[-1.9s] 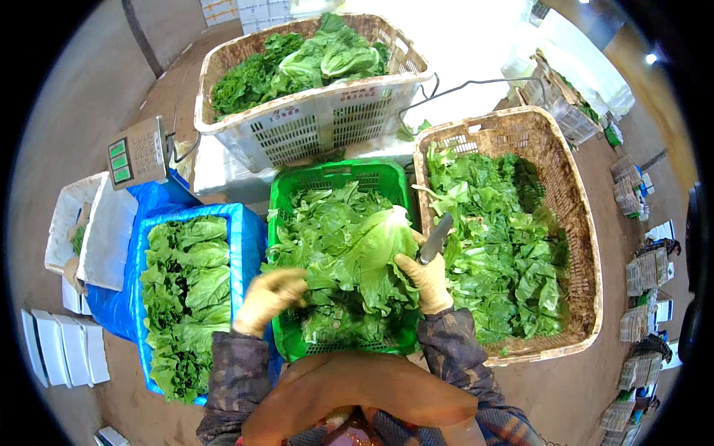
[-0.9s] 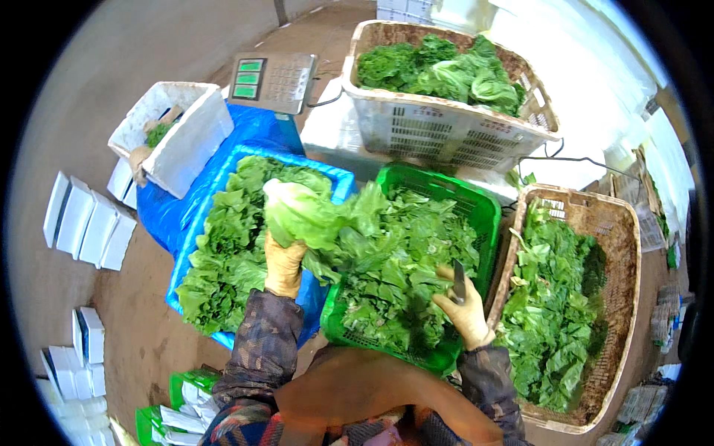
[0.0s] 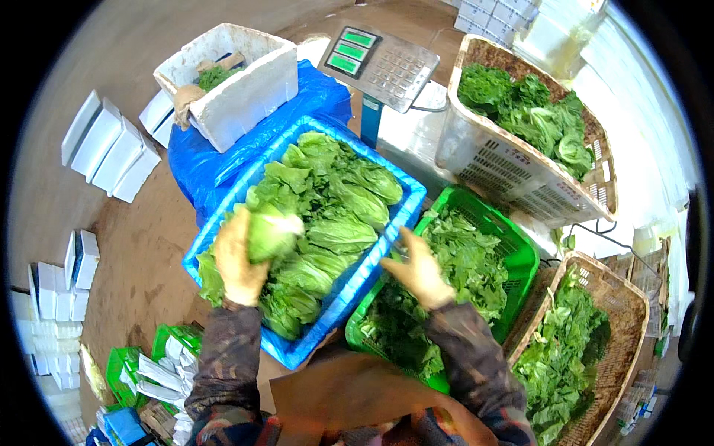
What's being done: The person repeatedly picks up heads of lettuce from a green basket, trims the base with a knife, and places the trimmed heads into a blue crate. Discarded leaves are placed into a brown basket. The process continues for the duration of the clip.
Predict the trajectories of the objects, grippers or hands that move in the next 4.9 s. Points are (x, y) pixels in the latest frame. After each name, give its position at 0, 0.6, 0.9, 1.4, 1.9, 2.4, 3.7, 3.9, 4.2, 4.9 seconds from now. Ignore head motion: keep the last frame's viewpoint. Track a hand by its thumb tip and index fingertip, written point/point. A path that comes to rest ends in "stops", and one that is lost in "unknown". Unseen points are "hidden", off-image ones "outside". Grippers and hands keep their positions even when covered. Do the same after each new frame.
steel knife: (417, 258) (339, 207) (335, 209) (502, 313) (588, 372) (590, 327) (471, 333) (514, 329) (526, 329) (518, 332)
head of lettuce: (266, 234) (336, 234) (335, 241) hidden hidden hidden (391, 289) stops
head of lettuce: hidden hidden hidden hidden (558, 380) (589, 350) (427, 337) (440, 326) (478, 297) (474, 336)
left hand: (261, 251)/(245, 211) (337, 249)/(348, 232) (333, 252)/(340, 240) (312, 251)/(325, 226) (577, 373)/(586, 353) (577, 350)/(589, 338) (435, 343)/(437, 304) (452, 339)/(464, 283) (479, 313)/(503, 240) (492, 317)/(501, 295)
right hand: (383, 262)/(402, 227) (349, 224)/(355, 205) (344, 223)/(351, 204) (455, 303)/(460, 272) (581, 382)/(592, 379) (582, 353)/(594, 347) (487, 338)/(489, 325) (500, 337)/(504, 327) (507, 328)/(515, 316) (492, 344)/(498, 320)

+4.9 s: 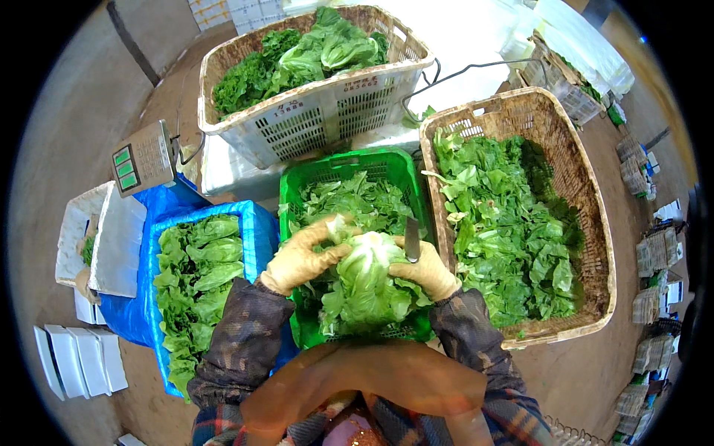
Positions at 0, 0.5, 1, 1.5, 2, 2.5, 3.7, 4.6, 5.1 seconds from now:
steel knife: (412, 241) (405, 240) (412, 236) (403, 233) (472, 238) (443, 238) (217, 287) (543, 211) (487, 233)
head of lettuce: (368, 279) (372, 297) (340, 261) (305, 261) (407, 266) (381, 279) (238, 320) hidden hidden
head of lettuce: hidden hidden hidden hidden hidden hidden hidden (517, 233) (498, 181)
left hand: (350, 255)/(350, 229) (303, 222)/(293, 206) (359, 289)/(329, 227) (313, 290)/(300, 234) (378, 234)/(380, 189) (340, 196)/(316, 147) (234, 322)/(235, 301) (508, 229)/(513, 198) (474, 185)/(473, 178)
right hand: (388, 272)/(384, 246) (382, 279)/(364, 259) (381, 256)/(382, 223) (405, 254)/(405, 219) (439, 273)/(418, 232) (425, 266)/(403, 234) (230, 292)/(226, 276) (549, 228)/(552, 221) (484, 183)/(484, 157)

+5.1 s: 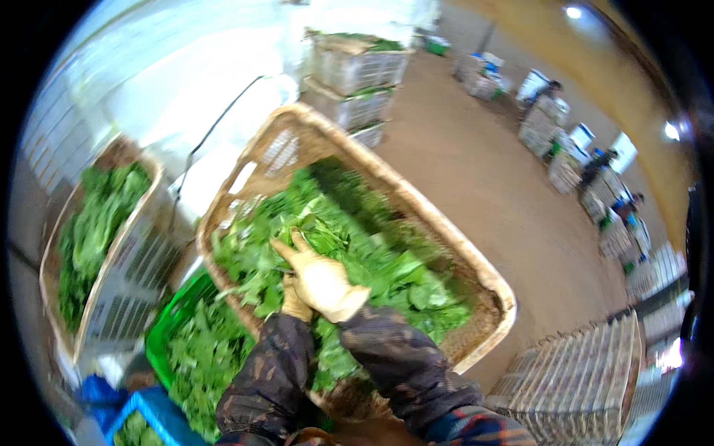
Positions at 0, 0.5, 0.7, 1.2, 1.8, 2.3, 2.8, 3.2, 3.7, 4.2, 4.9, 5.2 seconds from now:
steel knife: (328, 322) (237, 415) (216, 429) (225, 405) (240, 367) (209, 377) (172, 382) (202, 348) (190, 383) (194, 397) outside outside
head of lettuce: (321, 245) (193, 416) outside outside (211, 426) (164, 429) (176, 433) (210, 425) (196, 443) (178, 435) outside outside
left hand: (300, 261)/(301, 247) (208, 433)/(173, 419) outside/(188, 442) outside outside/(150, 429) outside/(164, 430) outside/(163, 428) (198, 435)/(209, 426) (197, 439)/(207, 428) (167, 442)/(173, 438) outside outside
right hand: (295, 269)/(280, 238) (238, 416)/(209, 395) (242, 423)/(211, 405) (281, 408)/(256, 394) (232, 390)/(221, 385) (225, 394)/(208, 369) (187, 398)/(184, 390) (199, 375)/(204, 356) (188, 414)/(188, 403) (206, 417)/(175, 387) outside outside

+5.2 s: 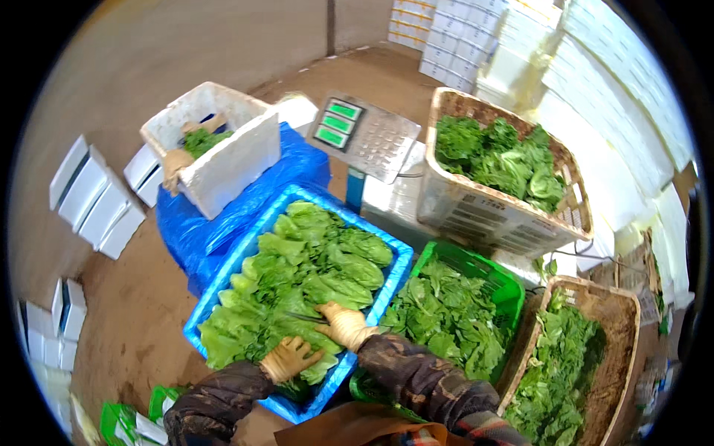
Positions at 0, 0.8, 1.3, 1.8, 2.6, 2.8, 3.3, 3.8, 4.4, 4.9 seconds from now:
steel knife: (307, 318) (593, 394) (589, 380) (546, 365) (469, 383) (500, 370) (555, 342) (523, 327) (536, 325) (549, 344)
head of lettuce: (303, 355) hidden hidden hidden (288, 332) stops
head of lettuce: hidden (568, 404) (574, 406) (492, 333) (424, 386) (437, 385) (510, 353) (463, 338) (419, 328) (481, 347)
left hand: (304, 361)/(321, 352) (502, 365)/(521, 342) (568, 390)/(572, 381) (471, 338)/(479, 333) (391, 385)/(405, 375) (410, 390)/(424, 377) (509, 323)/(495, 276) (427, 319)/(424, 316) (401, 307)/(405, 304) (426, 333)/(430, 321)
right hand: (318, 327)/(318, 307) (588, 405)/(585, 405) (580, 387)/(586, 384) (543, 379)/(556, 356) (495, 385)/(506, 355) (498, 381)/(504, 360) (537, 340)/(526, 332) (499, 343)/(496, 347) (529, 330)/(539, 324) (523, 348)/(522, 334)

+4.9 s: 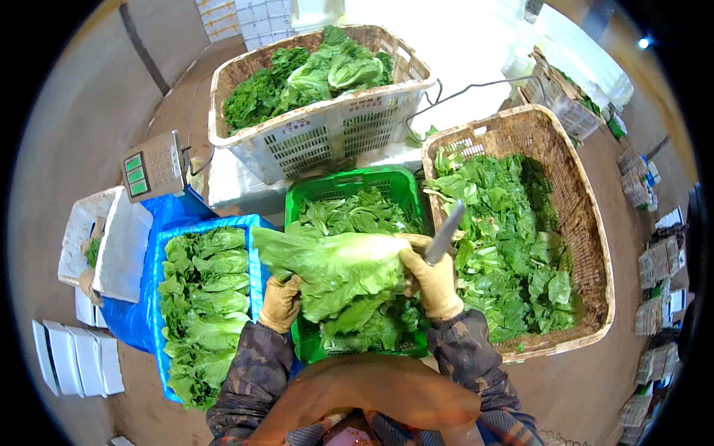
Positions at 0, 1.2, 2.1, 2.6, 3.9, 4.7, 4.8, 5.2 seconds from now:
steel knife: (444, 234) (214, 339) (531, 314) (525, 302) (355, 283) (403, 256) (436, 229) (406, 240)
head of lettuce: (344, 270) (212, 369) hidden hidden (221, 349) stops
head of lettuce: hidden hidden (550, 289) (538, 302) (338, 305) (370, 301) (388, 279) (355, 259)
left hand: (307, 277)/(309, 264) (241, 370)/(239, 355) (445, 281)/(459, 252) (550, 278)/(550, 277) (326, 316)/(326, 279) (348, 286)/(366, 270) (342, 252)/(369, 246) (336, 267)/(328, 254)
right hand: (404, 252)/(405, 236) (231, 344)/(223, 332) (500, 315)/(509, 295) (509, 304)/(522, 290) (381, 294)/(370, 258) (396, 268)/(389, 253) (416, 248)/(401, 245) (396, 252)/(392, 254)

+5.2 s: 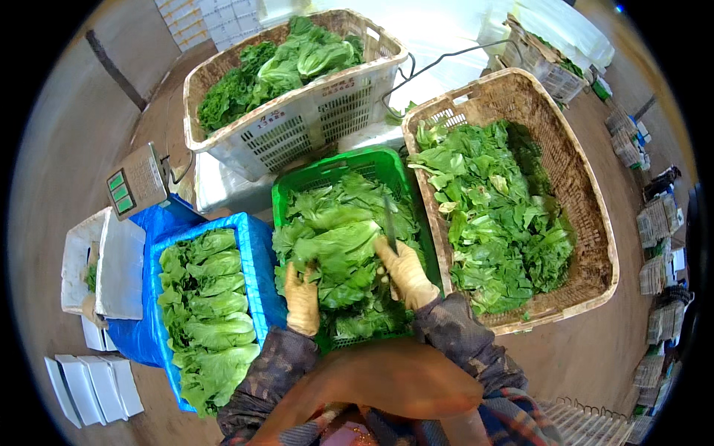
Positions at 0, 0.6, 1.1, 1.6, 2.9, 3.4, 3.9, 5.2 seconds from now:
steel knife: (390, 226) (403, 219) (402, 259) (410, 213) (223, 366) (405, 331) (565, 257) (336, 300)
head of lettuce: (338, 254) (309, 256) (316, 260) (330, 239) (233, 389) (242, 385) hidden (219, 401)
head of lettuce: hidden hidden hidden hidden hidden hidden (518, 270) (315, 338)
left hand: (320, 265)/(311, 251) (313, 279)/(311, 258) (285, 259)/(288, 249) (331, 249)/(326, 231) (255, 390)/(253, 380) (251, 408)/(245, 399) (528, 238)/(525, 214) (320, 357)/(289, 316)
right hand: (380, 241)/(377, 243) (374, 244)/(372, 228) (389, 261)/(392, 252) (390, 237)/(393, 214) (238, 363)/(218, 350) (330, 308)/(312, 288) (546, 259)/(567, 261) (368, 293)/(353, 269)

